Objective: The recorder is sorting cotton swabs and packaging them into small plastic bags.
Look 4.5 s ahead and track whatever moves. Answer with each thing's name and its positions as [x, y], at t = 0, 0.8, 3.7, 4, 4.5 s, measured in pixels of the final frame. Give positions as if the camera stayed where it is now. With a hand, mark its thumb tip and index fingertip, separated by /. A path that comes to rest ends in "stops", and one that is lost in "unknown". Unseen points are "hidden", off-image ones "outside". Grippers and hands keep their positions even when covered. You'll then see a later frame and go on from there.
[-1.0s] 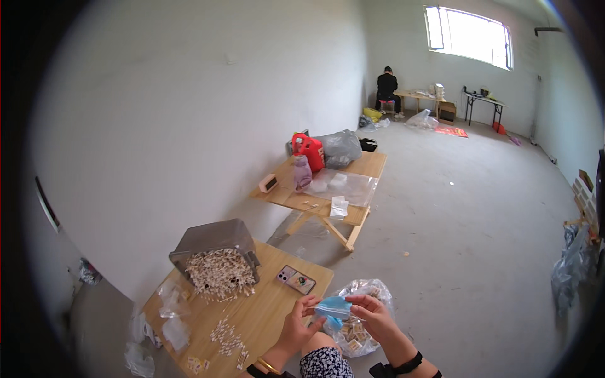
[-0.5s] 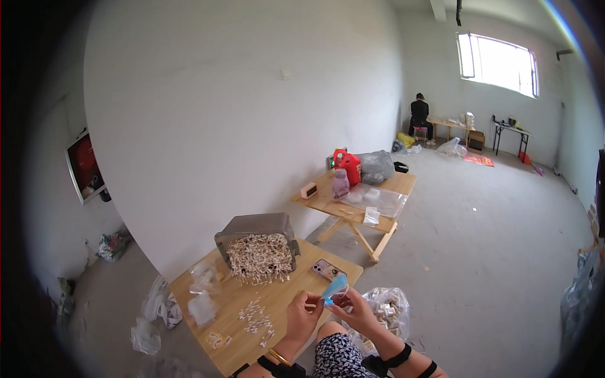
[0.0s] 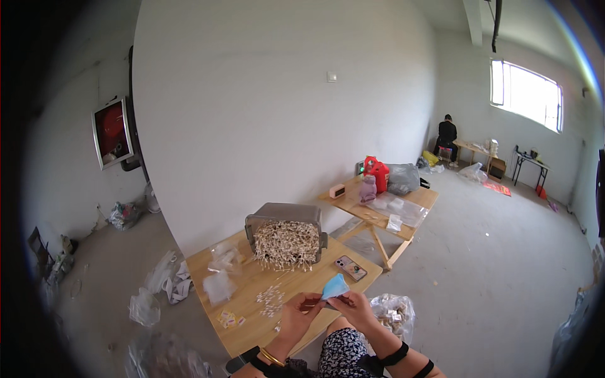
blue disposable face mask: [334, 288] [310, 307] hidden hidden hidden
left hand: [323, 305]/[320, 297] [288, 298]/[289, 295] unknown
right hand: [329, 301]/[328, 300] [354, 303]/[362, 301] unknown

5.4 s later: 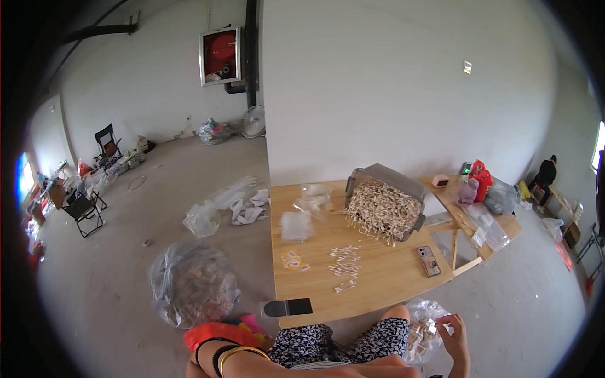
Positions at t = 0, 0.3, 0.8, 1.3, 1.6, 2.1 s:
right hand: [439, 326]/[440, 323] [429, 326]/[429, 322] [426, 329]/[427, 326] [419, 321]/[419, 319] [426, 313]/[426, 311] [408, 311]/[409, 308]

